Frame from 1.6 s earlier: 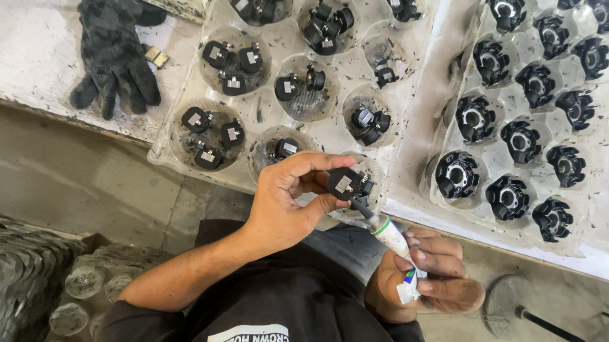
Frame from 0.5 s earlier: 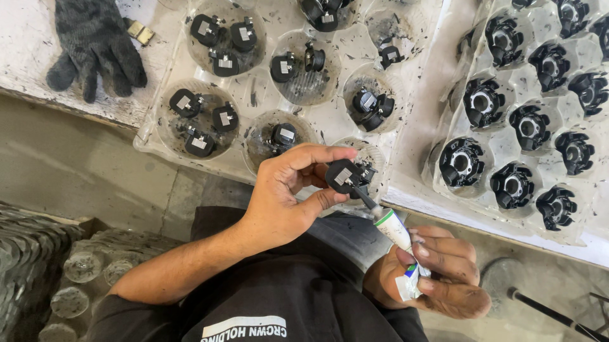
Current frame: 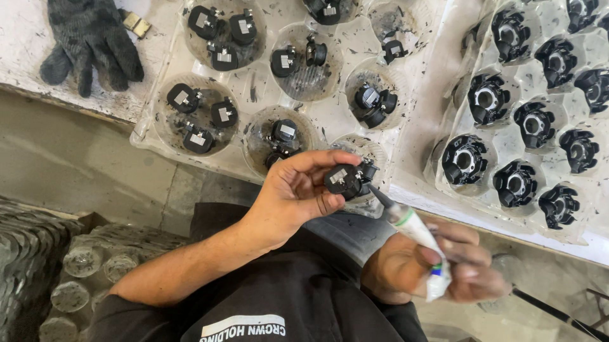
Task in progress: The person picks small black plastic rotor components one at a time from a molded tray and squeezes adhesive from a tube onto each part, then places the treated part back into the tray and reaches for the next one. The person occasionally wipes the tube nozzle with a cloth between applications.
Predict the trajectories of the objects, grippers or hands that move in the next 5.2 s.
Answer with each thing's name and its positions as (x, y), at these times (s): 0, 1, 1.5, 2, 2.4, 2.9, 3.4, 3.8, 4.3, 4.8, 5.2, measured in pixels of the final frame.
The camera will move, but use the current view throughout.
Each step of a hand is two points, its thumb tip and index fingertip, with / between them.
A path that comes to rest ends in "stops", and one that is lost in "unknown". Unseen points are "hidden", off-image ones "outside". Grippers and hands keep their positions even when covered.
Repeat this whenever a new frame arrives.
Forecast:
white adhesive tube with nozzle: (416, 230) (390, 233) (391, 239) (389, 240) (412, 238) (399, 231) (402, 228) (434, 224) (451, 217) (419, 238) (397, 249)
small round black component: (343, 181) (345, 193) (344, 196) (341, 195) (329, 169) (311, 80) (313, 88) stops
small round black component: (316, 53) (316, 53) (316, 53) (316, 53) (316, 53) hidden hidden hidden (354, 74) (346, 181) (343, 189)
left hand: (342, 201)/(352, 160) (332, 203)/(351, 175) (333, 203)/(353, 179) (328, 199)/(355, 187) (324, 181)/(331, 145) (295, 94)/(319, 71) (315, 81)/(335, 56) (314, 46)/(324, 37) (358, 99)/(361, 76) (348, 205)/(346, 163) (341, 201)/(352, 164)
right hand: (436, 248)/(465, 264) (381, 263)/(420, 261) (380, 265)/(421, 274) (385, 277)/(428, 275) (420, 260)/(449, 268) (413, 259)/(442, 262) (413, 241)/(442, 255) (450, 242)/(462, 233) (458, 240)/(474, 233) (427, 253)/(444, 257) (401, 259)/(423, 269)

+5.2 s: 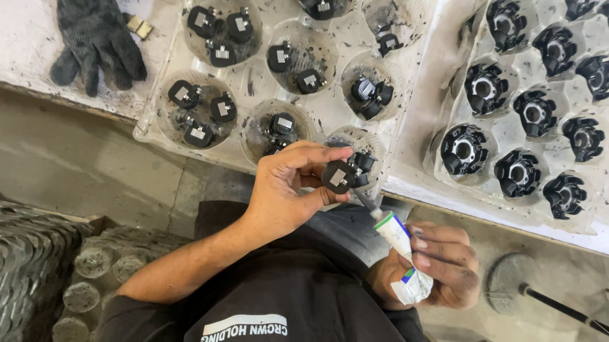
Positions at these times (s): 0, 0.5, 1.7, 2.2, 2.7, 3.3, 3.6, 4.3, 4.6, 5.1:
white adhesive tube with nozzle: (395, 237) (393, 229) (441, 212) (430, 218) (397, 251) (389, 263) (390, 263) (432, 279) (432, 266) (419, 248)
small round black component: (339, 177) (341, 181) (345, 193) (343, 195) (348, 211) (350, 220) (348, 220) (341, 202) (320, 60) (311, 50)
left hand: (339, 191)/(348, 154) (344, 197)/(352, 158) (342, 212)/(355, 173) (331, 199)/(359, 185) (329, 206)/(365, 210) (331, 216)/(372, 221) (330, 216)/(370, 221) (344, 220)/(352, 180) (323, 85)/(318, 52) (324, 73)/(292, 45)
right hand: (398, 245)/(422, 256) (403, 236)/(421, 244) (461, 223)/(472, 211) (449, 240)/(461, 232) (398, 268)/(422, 277) (383, 285)/(411, 291) (382, 287)/(412, 292) (448, 299)/(467, 304) (445, 287)/(465, 293) (435, 266)/(452, 275)

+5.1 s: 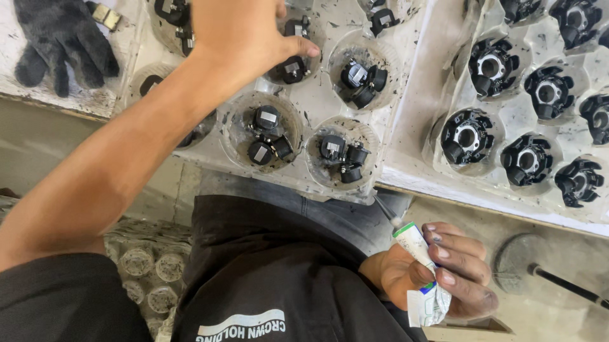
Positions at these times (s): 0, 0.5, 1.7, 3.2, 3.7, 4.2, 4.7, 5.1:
white adhesive tube with nozzle: (414, 246) (412, 237) (382, 239) (428, 191) (384, 229) (381, 238) (381, 241) (400, 232)
small round black component: (266, 118) (266, 118) (321, 181) (326, 179) (328, 193) (332, 199) (328, 200) (300, 165)
left hand: (312, 54)/(276, 25) (288, 127)/(264, 95) (325, 198)/(329, 159) (320, 199)/(330, 160) (315, 205)/(332, 173) (318, 208)/(337, 180) (313, 207)/(338, 184) (300, 177)/(301, 141)
right hand: (430, 267)/(450, 274) (424, 257)/(448, 257) (385, 264)/(417, 264) (441, 210)/(456, 202) (382, 242)/(409, 247) (382, 253)/(404, 260) (382, 256)/(407, 265) (408, 256)/(434, 252)

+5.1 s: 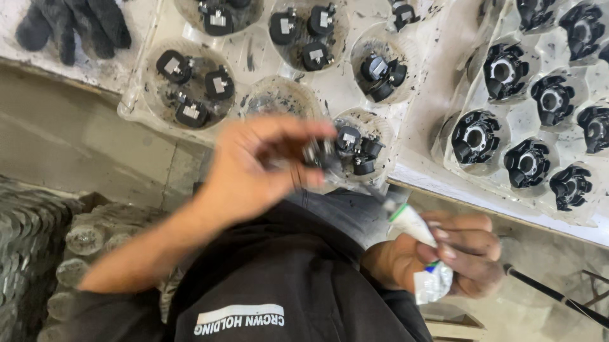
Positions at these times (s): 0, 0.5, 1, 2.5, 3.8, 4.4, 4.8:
white adhesive tube with nozzle: (414, 226) (411, 223) (424, 216) (376, 232) (384, 235) (413, 219) (387, 230)
small round black component: (322, 155) (279, 98) (279, 93) stops
small round black component: (276, 138) (276, 138) (279, 140) (318, 168) (327, 171) (332, 178) (336, 186)
left hand: (318, 167)/(323, 131) (271, 111)/(282, 82) (295, 152)/(266, 140) (320, 179)/(323, 144) (324, 186)/(333, 149) (326, 195)/(339, 155) (323, 196)/(342, 169)
right hand: (423, 250)/(445, 247) (423, 243)/(443, 246) (442, 239)/(465, 233) (375, 246)/(413, 270) (385, 256)/(413, 276) (419, 246)/(448, 236) (384, 270)/(416, 253)

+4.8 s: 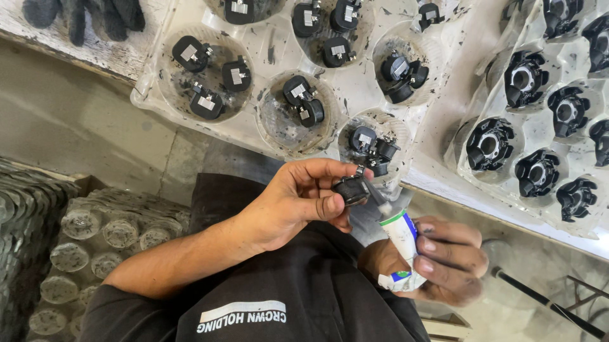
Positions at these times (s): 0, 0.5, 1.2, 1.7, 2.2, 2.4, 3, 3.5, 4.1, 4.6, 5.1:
white adhesive tube with nozzle: (401, 237) (396, 242) (395, 242) (419, 235) (419, 238) (414, 239) (436, 239) (413, 229) (398, 239) (404, 246) (402, 245)
small round black component: (351, 189) (352, 193) (345, 193) (283, 125) stops
small round black component: (311, 112) (311, 112) (311, 112) (311, 112) (311, 112) (314, 108) (324, 90) (344, 162) (350, 175) (354, 181) (350, 180)
left hand: (336, 198)/(355, 171) (337, 201)/(359, 178) (330, 194)/(361, 181) (285, 141)/(271, 111) (304, 137)/(294, 115) (313, 138)/(330, 125) (335, 98)/(330, 82) (336, 173)/(343, 121) (340, 186)/(357, 152) (346, 193)/(363, 159) (344, 196)/(357, 158)
right hand: (396, 278)/(428, 261) (396, 266)/(420, 267) (376, 265)/(426, 261) (429, 259)/(450, 266) (424, 257)/(450, 266) (418, 255)/(443, 266) (444, 263)/(464, 267) (431, 262)/(448, 263) (397, 264)/(432, 277) (402, 273)/(435, 288) (422, 274)/(439, 287)

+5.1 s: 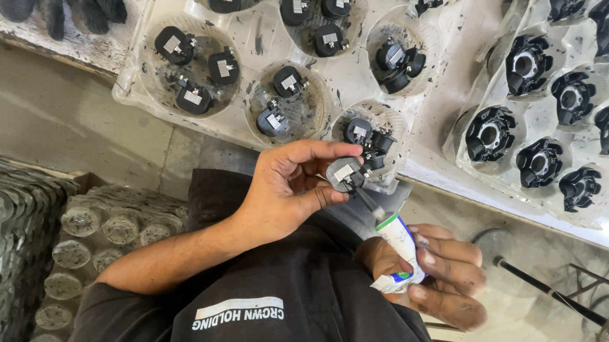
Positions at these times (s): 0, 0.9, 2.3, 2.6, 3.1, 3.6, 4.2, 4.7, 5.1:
white adhesive tube with nozzle: (398, 240) (426, 219) (396, 235) (420, 234) (436, 222) (439, 224) (445, 227) (414, 235) (408, 236)
small round black component: (344, 174) (346, 182) (346, 191) (335, 180) (309, 122) hidden hidden (305, 116) (305, 116)
small round black component: (359, 131) (359, 131) (359, 131) (359, 131) (359, 131) (359, 131) (366, 137) (359, 165) (360, 168)
left hand: (338, 190)/(351, 151) (334, 192)/(351, 162) (330, 197)/(356, 181) (327, 184)/(340, 153) (304, 137)/(305, 111) (334, 153)/(340, 111) (361, 157)/(374, 125) (360, 181)/(368, 138) (352, 181)/(365, 145)
right hand: (417, 270)/(436, 282) (436, 237)/(461, 243) (402, 269)/(430, 277) (429, 270)/(455, 270) (443, 262)/(459, 263) (453, 254)/(465, 263) (466, 248)/(478, 266) (420, 263)/(437, 275) (411, 270)/(434, 281)

